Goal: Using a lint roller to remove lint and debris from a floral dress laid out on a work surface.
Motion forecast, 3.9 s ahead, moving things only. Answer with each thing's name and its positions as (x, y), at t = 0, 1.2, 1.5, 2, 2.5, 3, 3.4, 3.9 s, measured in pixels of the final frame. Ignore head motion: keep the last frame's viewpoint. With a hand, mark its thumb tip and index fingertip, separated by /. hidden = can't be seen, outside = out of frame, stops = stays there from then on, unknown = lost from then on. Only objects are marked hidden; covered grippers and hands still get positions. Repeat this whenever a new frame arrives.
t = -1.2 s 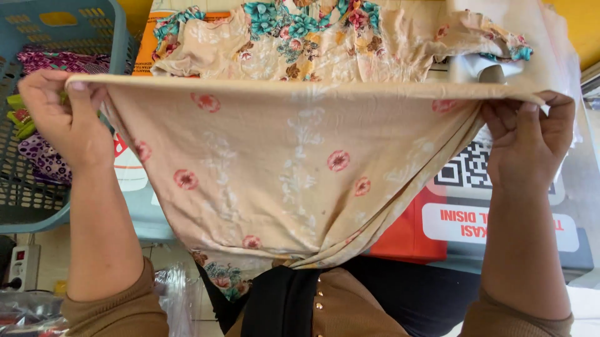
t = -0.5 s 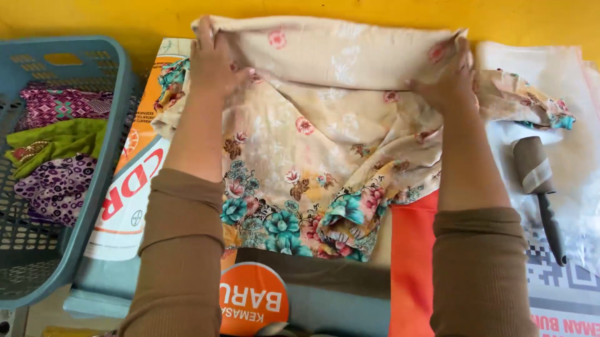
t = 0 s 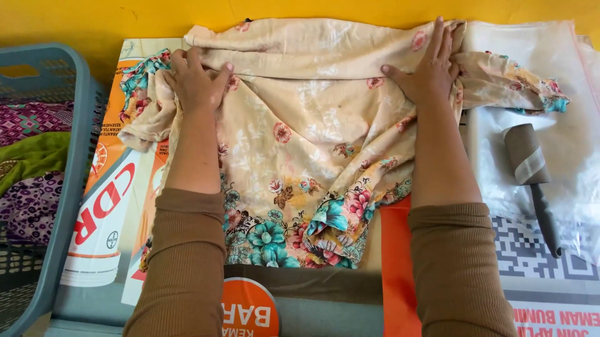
beige floral dress: (309, 140) (302, 177) (302, 177) (317, 178) (313, 187) (320, 182) (312, 178) (312, 178)
gray lint roller: (532, 176) (532, 176) (532, 176) (532, 176) (532, 176) (338, 147) (208, 139) (218, 169)
left hand: (229, 66)/(202, 55) (219, 205)/(207, 179) (220, 202)/(206, 172) (215, 202)/(206, 175) (212, 214)/(190, 174) (154, 185)/(154, 173) (157, 182)/(152, 170) (148, 180)/(146, 169)
right hand: (384, 67)/(441, 19) (453, 250)/(469, 242) (440, 243)/(426, 216) (510, 267)/(505, 236) (535, 211)/(573, 202) (378, 185)/(374, 156) (241, 138)/(233, 129) (246, 150)/(241, 144)

